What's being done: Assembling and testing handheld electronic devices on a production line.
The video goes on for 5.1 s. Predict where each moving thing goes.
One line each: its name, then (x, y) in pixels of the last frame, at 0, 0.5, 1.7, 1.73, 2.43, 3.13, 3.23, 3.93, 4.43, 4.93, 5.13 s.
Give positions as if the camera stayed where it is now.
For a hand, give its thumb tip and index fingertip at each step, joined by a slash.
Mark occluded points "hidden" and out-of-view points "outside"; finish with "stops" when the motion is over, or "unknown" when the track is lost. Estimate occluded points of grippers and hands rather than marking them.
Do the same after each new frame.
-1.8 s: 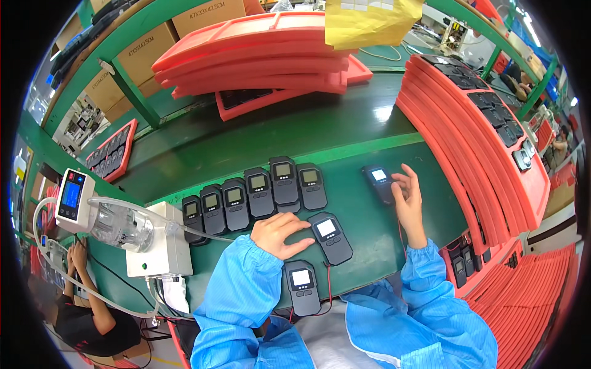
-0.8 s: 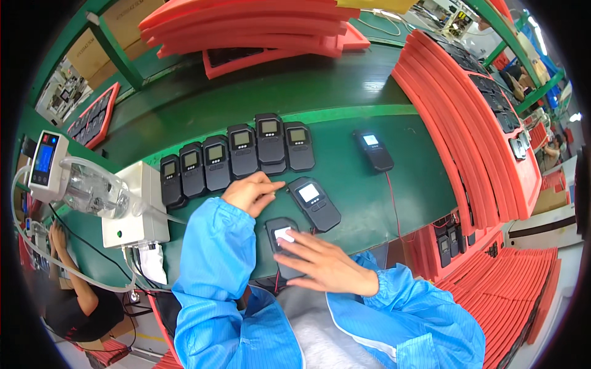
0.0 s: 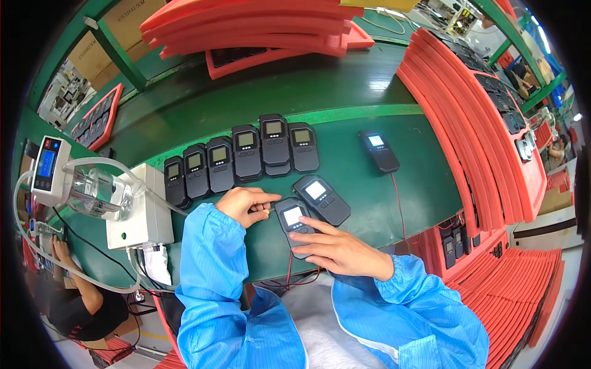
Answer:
black handheld tester: (322, 199) (319, 195) (376, 212) (387, 203) (391, 193) (282, 235) (287, 241) (298, 247) stops
black handheld tester: (296, 226) (331, 201) (331, 201) (331, 201) (331, 201) (331, 201) (331, 201) (322, 203) (368, 188) (535, 176) (531, 168)
clear tube with yellow nozzle: (175, 209) (177, 205) (187, 204) (187, 208) (196, 205) (191, 205) (192, 204) (190, 209) (188, 207) (184, 207) (181, 208)
left hand: (266, 218)/(279, 201) (266, 215)/(278, 200) (281, 211)/(293, 196) (282, 203)/(290, 188) (294, 193)/(295, 176) (281, 197)/(287, 181) (281, 196)/(288, 181) (285, 195)/(290, 183) (283, 192)/(289, 180) (280, 194)/(286, 180) (278, 193)/(285, 179)
right hand: (311, 261)/(298, 250) (334, 218)/(331, 203) (355, 235)/(350, 221) (372, 221)/(363, 210) (391, 191)/(364, 189) (288, 244)/(285, 217) (295, 254)/(295, 223) (321, 225)/(333, 185) (351, 217)/(361, 178) (538, 179)/(548, 172) (528, 178)/(533, 165)

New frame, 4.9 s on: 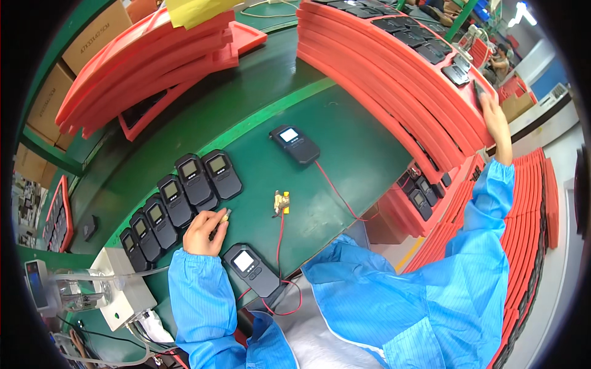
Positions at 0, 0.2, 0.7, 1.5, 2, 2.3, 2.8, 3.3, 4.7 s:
black handheld tester: (295, 145) (295, 145) (295, 145) (256, 212) (248, 210) stops
black handheld tester: (479, 94) (472, 87) (470, 79) stops
black handheld tester: (194, 179) (194, 179) (194, 179) (194, 179) (194, 179) (196, 173) (229, 175) (246, 230) hidden
black handheld tester: (90, 227) (90, 227) (90, 227) (90, 227) (90, 227) (90, 227) (90, 227) (90, 227) (105, 205)
dummy battery plug with red wire: (281, 203) (281, 203) (281, 203) (281, 203) (281, 203) (268, 232) (270, 202) (255, 226) hidden
left hand: (224, 225)/(223, 210) (222, 224)/(222, 210) (224, 223)/(223, 210) (232, 222)/(231, 209) (225, 213)/(224, 198) (203, 182)/(181, 164) (209, 185)/(217, 172) (232, 203)/(256, 198) (121, 184)/(115, 181)
right hand: (484, 95)/(493, 84) (473, 98)/(474, 84) (411, 105)/(410, 81) (281, 233)/(264, 205) (273, 242)/(258, 225) (272, 243)/(264, 230) (276, 219)/(268, 200) (268, 235)/(257, 225) unknown

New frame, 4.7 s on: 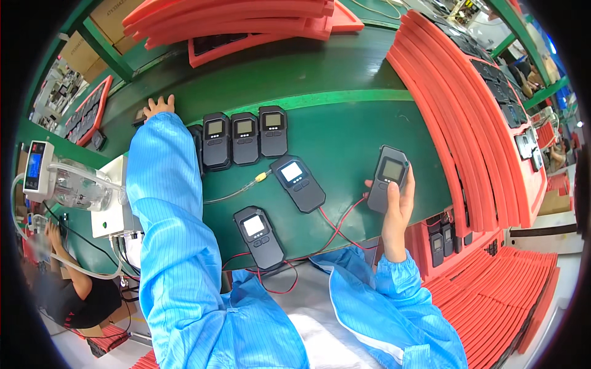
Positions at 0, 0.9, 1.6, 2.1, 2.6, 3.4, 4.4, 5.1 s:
black handheld tester: (259, 237) (259, 237) (259, 237) (259, 237) (258, 236) (267, 226) (274, 204) (277, 206)
black handheld tester: (142, 116) hidden (246, 128) stops
clear tube with yellow nozzle: (222, 198) (222, 198) (222, 198) (222, 198) (159, 200) (157, 206) (146, 207) (147, 211)
left hand: (166, 103)/(162, 98) (228, 76)/(231, 70) (254, 157)/(253, 133) (252, 158)/(250, 142) (266, 186)/(268, 173) (263, 185)/(269, 171) (245, 206)/(246, 190) (246, 202)/(250, 182)

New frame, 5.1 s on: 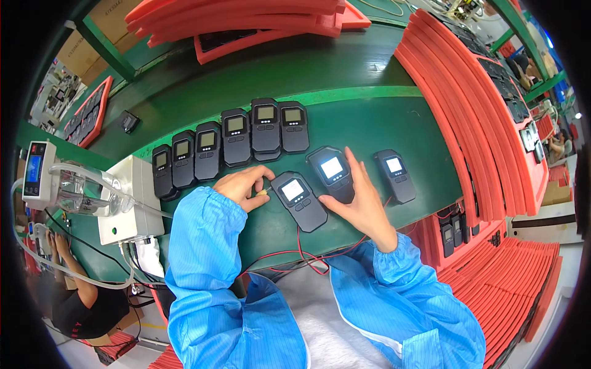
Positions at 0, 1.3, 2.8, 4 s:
black handheld tester: (334, 174) (349, 164) (526, 139) hidden
black handheld tester: (294, 126) (294, 126) (303, 123) (319, 159)
clear tube with yellow nozzle: (162, 213) (165, 212) (206, 221) (206, 221)
left hand: (265, 200)/(269, 179) (262, 200)/(265, 178) (307, 139)/(296, 109) (333, 190)/(310, 133)
right hand: (324, 201)/(349, 147) (330, 190)/(356, 138) (528, 144)/(531, 143) (334, 199)/(348, 162)

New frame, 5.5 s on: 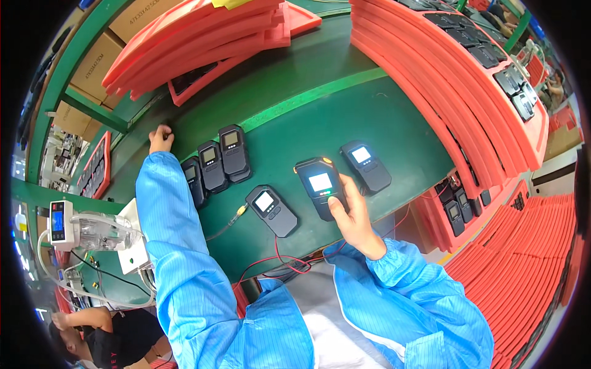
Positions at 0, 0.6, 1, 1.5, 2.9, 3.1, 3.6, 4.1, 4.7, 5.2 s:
black handheld tester: (272, 210) (272, 210) (272, 210) (272, 210) (272, 210) (247, 225) (201, 219) (207, 217) hidden hidden
black handheld tester: (366, 166) (366, 166) (370, 165) (288, 198) (297, 177) (304, 181) stops
black handheld tester: (321, 187) (321, 175) stops
black handheld tester: (164, 135) (291, 136) (288, 139) (284, 136) stops
clear tube with yellow nozzle: (216, 234) (197, 233) (186, 232) (174, 230) (192, 211) (189, 210) (189, 210) (189, 210) (203, 209) (203, 210)
left hand: (176, 133)/(172, 125) (266, 129)/(296, 121) (265, 148)/(282, 139) (253, 208)/(256, 194) (275, 192)/(274, 181) (283, 213)/(282, 200) (247, 180)/(253, 178) (244, 180)/(252, 178) (275, 189)/(279, 182) (279, 183)/(282, 179)
right hand: (331, 197)/(334, 172) (352, 194)/(355, 165) (367, 186)/(379, 139) (295, 223)/(309, 168) (302, 229)/(289, 184) (293, 250)/(282, 204) (254, 236)/(259, 182) (255, 230)/(253, 175) (542, 111)/(551, 98) (543, 126)/(543, 117)

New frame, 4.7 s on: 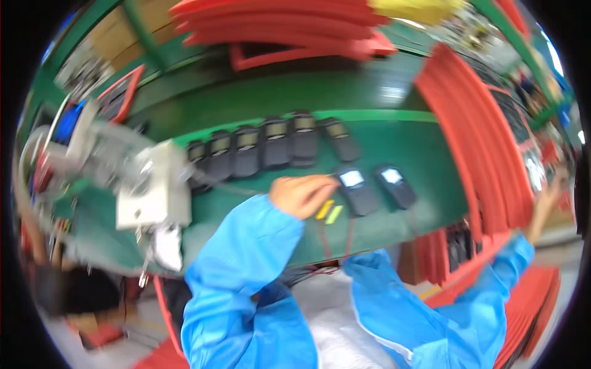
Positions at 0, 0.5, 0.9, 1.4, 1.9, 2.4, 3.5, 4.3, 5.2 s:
black handheld tester: (395, 186) (395, 186) (395, 186) (395, 186) (395, 186) (395, 186) (395, 186) (396, 182) (333, 229)
black handheld tester: (340, 139) (340, 139) (340, 139) (329, 124) (360, 131) (320, 226) (284, 225) (303, 226) (306, 251)
dummy battery plug with red wire: (329, 212) (329, 212) (329, 212) (354, 201) (383, 189) (315, 241) hidden hidden hidden
left hand: (324, 188)/(330, 183) (327, 183)/(329, 181) (306, 164)/(309, 161) (355, 142)/(339, 126) (357, 150)/(348, 131) (306, 212)/(324, 208) (298, 237)/(259, 185) (309, 239)/(285, 188) (314, 186)/(318, 173)
right hand: (541, 177)/(551, 168) (535, 188)/(537, 181) (520, 183)/(527, 171) (331, 223)/(328, 205) (377, 203)/(387, 180) (327, 241)/(321, 231) (341, 238)/(341, 221) (390, 199)/(404, 159) (323, 256)/(334, 205)

